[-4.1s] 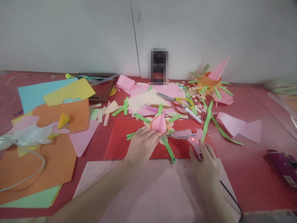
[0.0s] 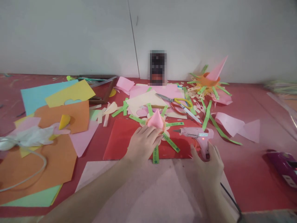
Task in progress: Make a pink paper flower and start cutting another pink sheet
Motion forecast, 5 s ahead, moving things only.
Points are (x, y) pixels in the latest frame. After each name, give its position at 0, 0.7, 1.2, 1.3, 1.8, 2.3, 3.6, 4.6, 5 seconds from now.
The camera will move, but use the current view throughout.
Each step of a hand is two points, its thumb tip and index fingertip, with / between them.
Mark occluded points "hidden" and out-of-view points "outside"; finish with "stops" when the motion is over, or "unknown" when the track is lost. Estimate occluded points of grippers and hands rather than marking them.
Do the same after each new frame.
pink hot glue gun: (200, 135) (190, 136) (185, 136) stops
right hand: (192, 147)/(204, 141) (186, 146)/(196, 140) (185, 148)/(193, 138) (185, 147)/(193, 138) (184, 148)/(191, 138) (185, 148)/(191, 138) (188, 148)/(190, 139) (190, 149)/(192, 138) (190, 148)/(192, 138)

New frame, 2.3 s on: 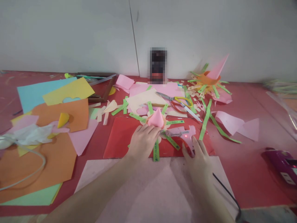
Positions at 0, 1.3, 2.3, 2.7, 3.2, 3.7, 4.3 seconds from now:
pink hot glue gun: (184, 134) (184, 135) (185, 134) (186, 134) (188, 134) (188, 134) (191, 133)

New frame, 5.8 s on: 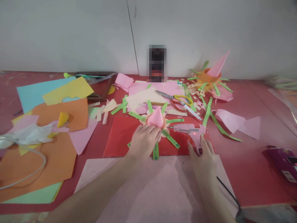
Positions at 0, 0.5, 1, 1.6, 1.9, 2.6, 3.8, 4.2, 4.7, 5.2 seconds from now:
pink hot glue gun: (193, 131) (196, 131) (206, 130) (209, 130) (206, 131) (206, 128) (181, 131) stops
left hand: (159, 132)/(157, 135) (151, 116)/(151, 111) (162, 108)/(167, 107) (161, 101)/(161, 102) (159, 110)/(160, 111) (152, 123)/(153, 124) (153, 130)/(154, 133) stops
right hand: (190, 143)/(198, 136) (192, 142)/(198, 138) (198, 141)/(201, 143) (200, 141)/(203, 143) (198, 141)/(202, 143) (199, 140)/(204, 141) (182, 142)/(189, 133) (182, 142)/(188, 133) (184, 142)/(186, 134) (185, 142)/(187, 134)

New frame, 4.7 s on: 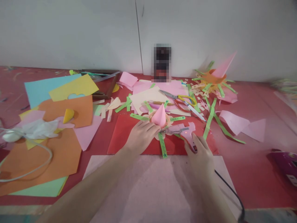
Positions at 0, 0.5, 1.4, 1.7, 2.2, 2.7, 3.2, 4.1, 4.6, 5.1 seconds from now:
right hand: (188, 142)/(190, 134) (188, 142)/(191, 134) (182, 140)/(190, 134) (187, 141)/(191, 134) stops

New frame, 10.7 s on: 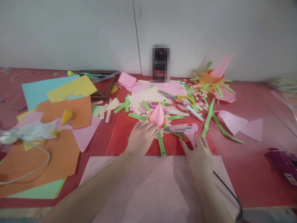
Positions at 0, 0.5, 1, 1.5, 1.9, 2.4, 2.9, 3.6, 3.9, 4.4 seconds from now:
paper flower with pink cone and lettered green strips: (157, 120) (159, 121) (159, 122) (161, 121) (162, 114) (158, 121) (155, 121) stops
pink hot glue gun: (187, 131) (189, 131) (202, 128) (202, 128) (202, 128) (202, 128) (200, 128) stops
left hand: (156, 129)/(156, 131) (150, 117)/(151, 114) (161, 107)/(160, 107) (161, 108)/(160, 106) (161, 104)/(160, 103) (162, 107)/(159, 107) (155, 129)/(157, 127) (153, 129)/(155, 131) (151, 129)/(151, 130) (153, 131)/(153, 129)
right hand: (183, 140)/(193, 134) (184, 139)/(193, 134) (194, 137)/(201, 140) (194, 138)/(200, 139) (194, 138)/(201, 138) (194, 137)/(201, 138) (192, 138)/(202, 134) (190, 138)/(201, 134) stops

